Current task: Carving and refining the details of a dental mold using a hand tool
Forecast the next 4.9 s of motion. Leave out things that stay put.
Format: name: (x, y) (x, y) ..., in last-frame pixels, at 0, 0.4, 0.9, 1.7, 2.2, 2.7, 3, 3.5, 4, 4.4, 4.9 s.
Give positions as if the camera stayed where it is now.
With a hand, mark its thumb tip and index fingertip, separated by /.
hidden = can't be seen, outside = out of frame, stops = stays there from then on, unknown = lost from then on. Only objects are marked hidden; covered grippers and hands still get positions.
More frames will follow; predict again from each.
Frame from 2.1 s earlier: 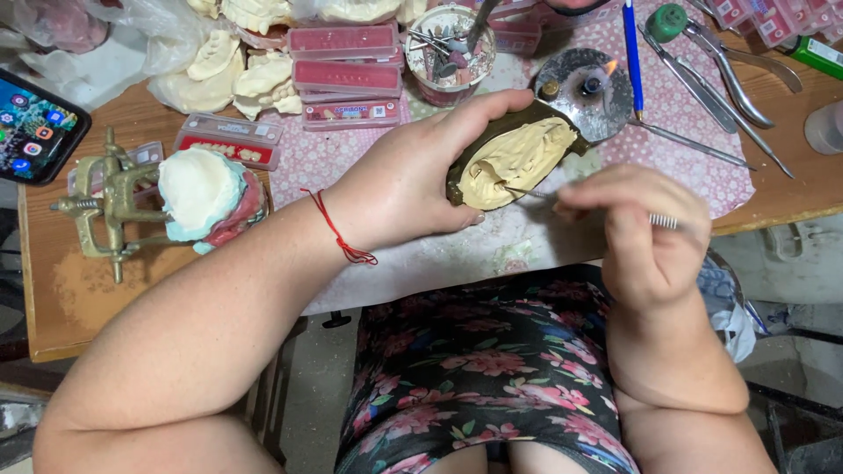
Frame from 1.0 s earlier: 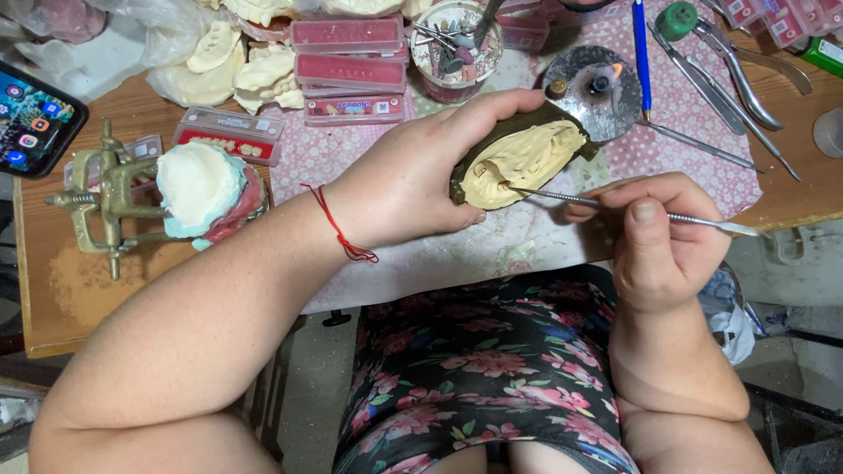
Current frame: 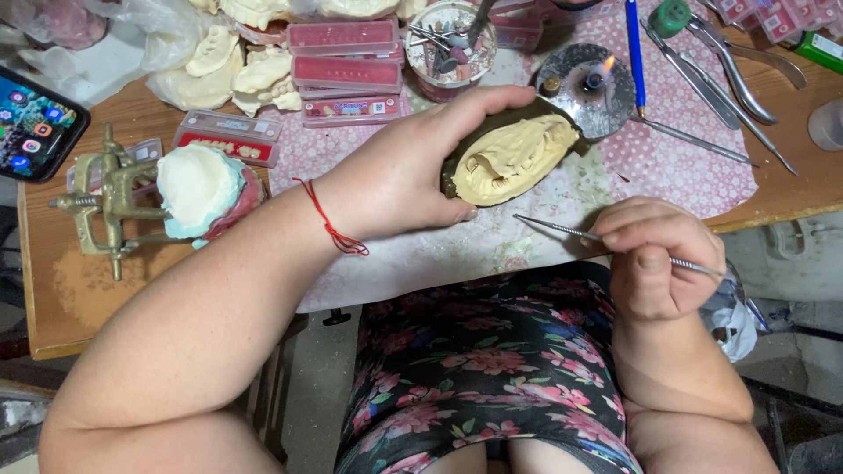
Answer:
double-ended steel wax carving tool: (624, 246) (724, 103) (726, 112) stops
left hand: (476, 206)/(526, 99) (463, 205)/(514, 83) (495, 223)/(517, 85) (483, 223)/(524, 84) (483, 228)/(529, 75) (485, 227)/(537, 83) (480, 221)/(538, 81) stops
right hand: (646, 247)/(613, 241) (767, 85)/(730, 96) (789, 94)/(724, 97) (763, 99)/(723, 100) (768, 101)/(721, 102) (765, 103)/(720, 103) (763, 101)/(720, 103) (766, 101)/(721, 101) (780, 99)/(721, 102) (780, 98)/(722, 102) (769, 101)/(719, 104)

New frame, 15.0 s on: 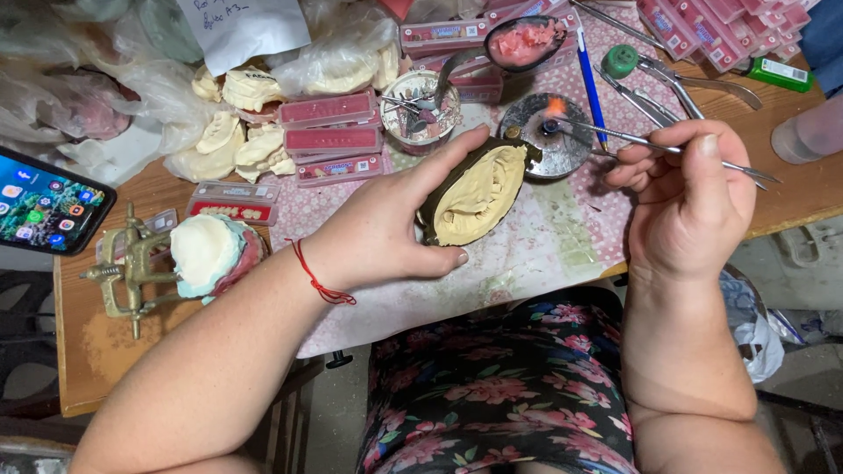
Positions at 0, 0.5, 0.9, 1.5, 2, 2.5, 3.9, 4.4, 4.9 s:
double-ended steel wax carving tool: (665, 149) (594, 260) (584, 260) (553, 269) (540, 237) (547, 246) (586, 226) stops
left hand: (455, 260)/(485, 132) (453, 259)/(483, 129) (448, 259)/(479, 129) (455, 258)/(474, 122) (459, 261)/(474, 128) (456, 262)/(472, 128) (436, 252)/(477, 131) stops
right hand: (704, 136)/(662, 138) (628, 268)/(593, 257) (607, 266)/(581, 258) (546, 254)/(536, 260) (507, 211)/(511, 239) (526, 238)/(505, 245) (596, 222)/(580, 218) (597, 218)/(580, 218) (600, 211)/(581, 215)

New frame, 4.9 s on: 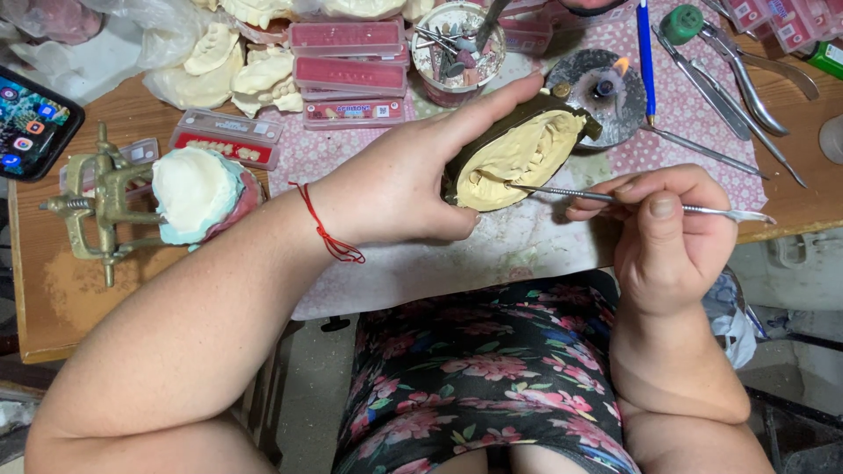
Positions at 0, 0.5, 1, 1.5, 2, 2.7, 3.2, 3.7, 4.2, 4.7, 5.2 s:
double-ended steel wax carving tool: (639, 203) (643, 199) (628, 246) (630, 236) (623, 242) (591, 268) (620, 253) (603, 265) (587, 271) (569, 275) (596, 265)
right hand: (658, 192)/(629, 194) (647, 180)/(625, 192) (642, 246)/(612, 235) (649, 240)/(618, 225) (622, 226)/(601, 221) (607, 276)/(573, 258) (631, 260)/(601, 240) (609, 277)/(583, 251) (593, 288)/(574, 261) (575, 300)/(560, 275) (607, 283)/(583, 257)

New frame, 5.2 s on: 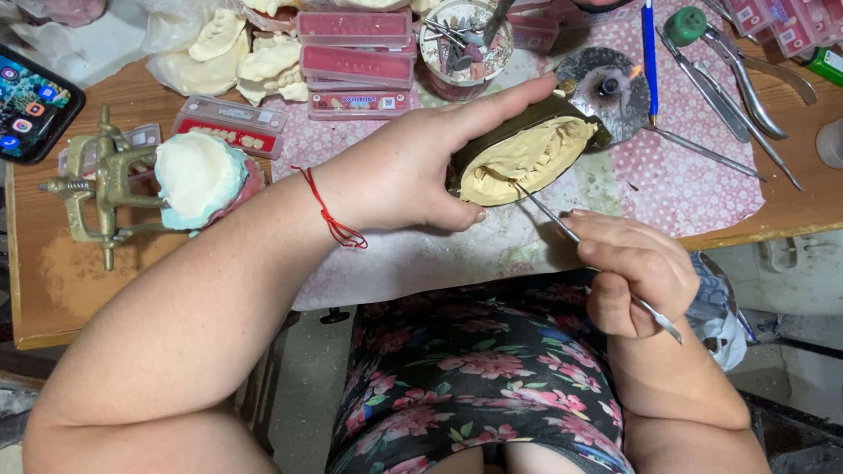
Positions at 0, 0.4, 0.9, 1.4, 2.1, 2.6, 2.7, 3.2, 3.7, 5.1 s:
double-ended steel wax carving tool: (598, 261) (598, 258) (610, 266) (606, 255) (606, 260) (600, 264) (602, 264) (597, 260) (603, 256) (661, 251)
right hand: (609, 279)/(585, 253) (611, 269)/(583, 255) (622, 277)/(590, 257) (614, 262)/(587, 245) (616, 271)/(588, 249) (608, 279)/(583, 253) (609, 276)/(587, 253) (607, 271)/(582, 251) (613, 263)/(587, 249) (700, 262)/(668, 247)

